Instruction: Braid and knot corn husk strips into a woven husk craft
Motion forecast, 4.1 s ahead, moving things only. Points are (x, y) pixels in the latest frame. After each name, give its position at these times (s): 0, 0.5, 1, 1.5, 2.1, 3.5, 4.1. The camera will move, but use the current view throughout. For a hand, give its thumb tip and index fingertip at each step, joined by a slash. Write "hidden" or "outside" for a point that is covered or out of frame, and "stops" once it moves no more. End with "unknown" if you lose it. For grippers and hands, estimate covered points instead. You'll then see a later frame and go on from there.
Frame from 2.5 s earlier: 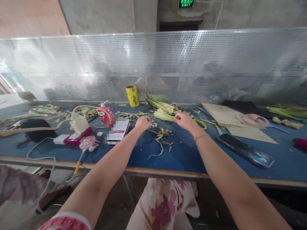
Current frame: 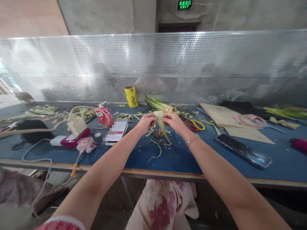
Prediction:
wide pale green corn husk: (161, 123) (161, 123) (163, 126) (162, 128) (164, 127) (167, 118) hidden
narrow folded corn husk strip: hidden hidden hidden hidden hidden (154, 120) (164, 125)
left hand: (158, 119)/(157, 118) (159, 116)/(156, 117) (164, 120)/(160, 118) (159, 119)/(160, 120) (157, 117)/(158, 118) (146, 109)/(147, 109) (163, 119)/(158, 115)
right hand: (160, 118)/(163, 120) (160, 118)/(162, 120) (161, 117)/(163, 117) (162, 119)/(162, 119) (161, 118)/(159, 119) (188, 107)/(193, 110) (161, 120)/(158, 119)

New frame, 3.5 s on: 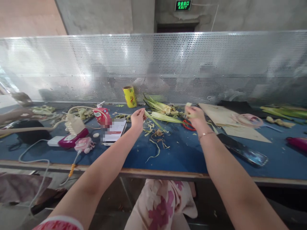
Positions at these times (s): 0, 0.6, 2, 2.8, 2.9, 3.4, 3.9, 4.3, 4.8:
narrow folded corn husk strip: (153, 119) (163, 125) (163, 122) (164, 121) (163, 121) (163, 120) (163, 123) stops
left hand: (144, 109)/(145, 109) (162, 119)/(156, 115) (161, 117)/(158, 119) (160, 115)/(159, 116) (160, 116)/(159, 116) (161, 117)/(159, 117) (158, 120)/(159, 120) (159, 120)/(160, 118) (163, 117)/(160, 118)
right hand: (187, 107)/(191, 110) (159, 120)/(156, 119) (160, 116)/(159, 119) (161, 113)/(159, 114) (160, 113)/(159, 114) (159, 114)/(158, 113) (159, 113)/(160, 118) (158, 114)/(160, 119) (159, 116)/(159, 116)

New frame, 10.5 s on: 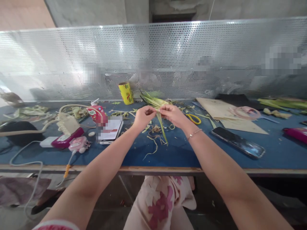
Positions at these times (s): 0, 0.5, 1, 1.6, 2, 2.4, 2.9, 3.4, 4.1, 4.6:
narrow folded corn husk strip: (160, 119) (160, 120) (161, 119) (160, 120) (161, 120) (162, 120) (162, 119) (161, 119) (154, 113) (153, 109)
left hand: (157, 114)/(156, 112) (159, 114)/(155, 114) (158, 114)/(154, 113) (158, 115)/(154, 113) (160, 115)/(155, 114) (159, 115)/(156, 114) (160, 116)/(155, 115) (159, 118)/(155, 116) (154, 118)/(153, 116) (151, 113)/(149, 113)
right hand: (157, 111)/(159, 112) (157, 114)/(159, 113) (156, 112)/(159, 113) (156, 113)/(159, 113) (157, 115)/(158, 114) (156, 113)/(159, 114) (157, 114)/(157, 114) (159, 116)/(156, 115) (181, 119)/(181, 118) (187, 122)/(192, 120)

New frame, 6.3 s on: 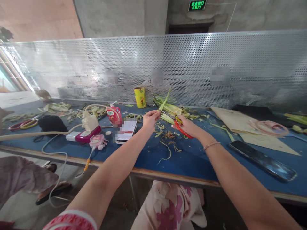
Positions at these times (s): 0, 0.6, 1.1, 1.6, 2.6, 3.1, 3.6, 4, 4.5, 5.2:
narrow folded corn husk strip: (162, 106) (166, 108) (164, 108) (161, 115) (168, 118) (169, 116) (169, 116) (181, 112) (180, 114) (175, 113)
red and yellow handled scissors: (178, 123) (178, 124) (179, 124) (184, 122) (209, 132) stops
thin pale husk tying strip: hidden hidden hidden hidden hidden hidden hidden hidden (160, 128) (167, 117)
left hand: (162, 111)/(158, 112) (164, 112)/(160, 113) (164, 113)/(160, 113) (163, 113)/(161, 113) (173, 117)/(168, 119) (172, 115)/(166, 116) (171, 114)/(165, 116) (155, 129)/(160, 127) (160, 133)/(160, 130) (169, 119)/(164, 114)
right hand: (171, 127)/(176, 123) (170, 126)/(177, 125) (170, 126)/(180, 127) (174, 119)/(182, 124) (166, 123)/(167, 118) (169, 118)/(167, 117) (170, 117)/(169, 118) (182, 113)/(182, 113) (179, 115)/(179, 115) (174, 111)/(176, 112)

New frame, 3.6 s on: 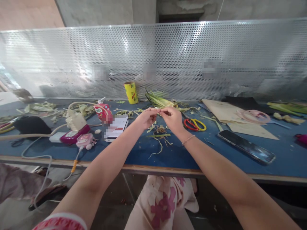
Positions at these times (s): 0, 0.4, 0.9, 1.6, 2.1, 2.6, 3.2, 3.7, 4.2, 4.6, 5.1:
narrow folded corn husk strip: (159, 111) (172, 106) (170, 108) (165, 107) (178, 100) (192, 100) (168, 107) (165, 106) (163, 109) stops
thin pale husk tying strip: hidden hidden (151, 124) (157, 112) (160, 117) (157, 116) (159, 108) (160, 107) (160, 111) (158, 109) (157, 107)
left hand: (161, 109)/(155, 111) (146, 125)/(151, 123) (151, 129)/(151, 125) (159, 114)/(154, 109) (159, 123)/(159, 118) (160, 118)/(159, 115) (161, 112)/(163, 112) (161, 109)/(162, 114) (164, 114)/(163, 113) (163, 112)/(162, 113) (163, 110)/(162, 112)
right hand: (160, 112)/(160, 113) (172, 107)/(172, 107) (169, 109)/(170, 109) (164, 106)/(166, 106) (177, 99)/(182, 101) (190, 99)/(193, 101) (168, 106)/(169, 107) (165, 106)/(167, 107) (162, 109)/(163, 109) (162, 108)/(164, 108) (162, 111)/(164, 108)

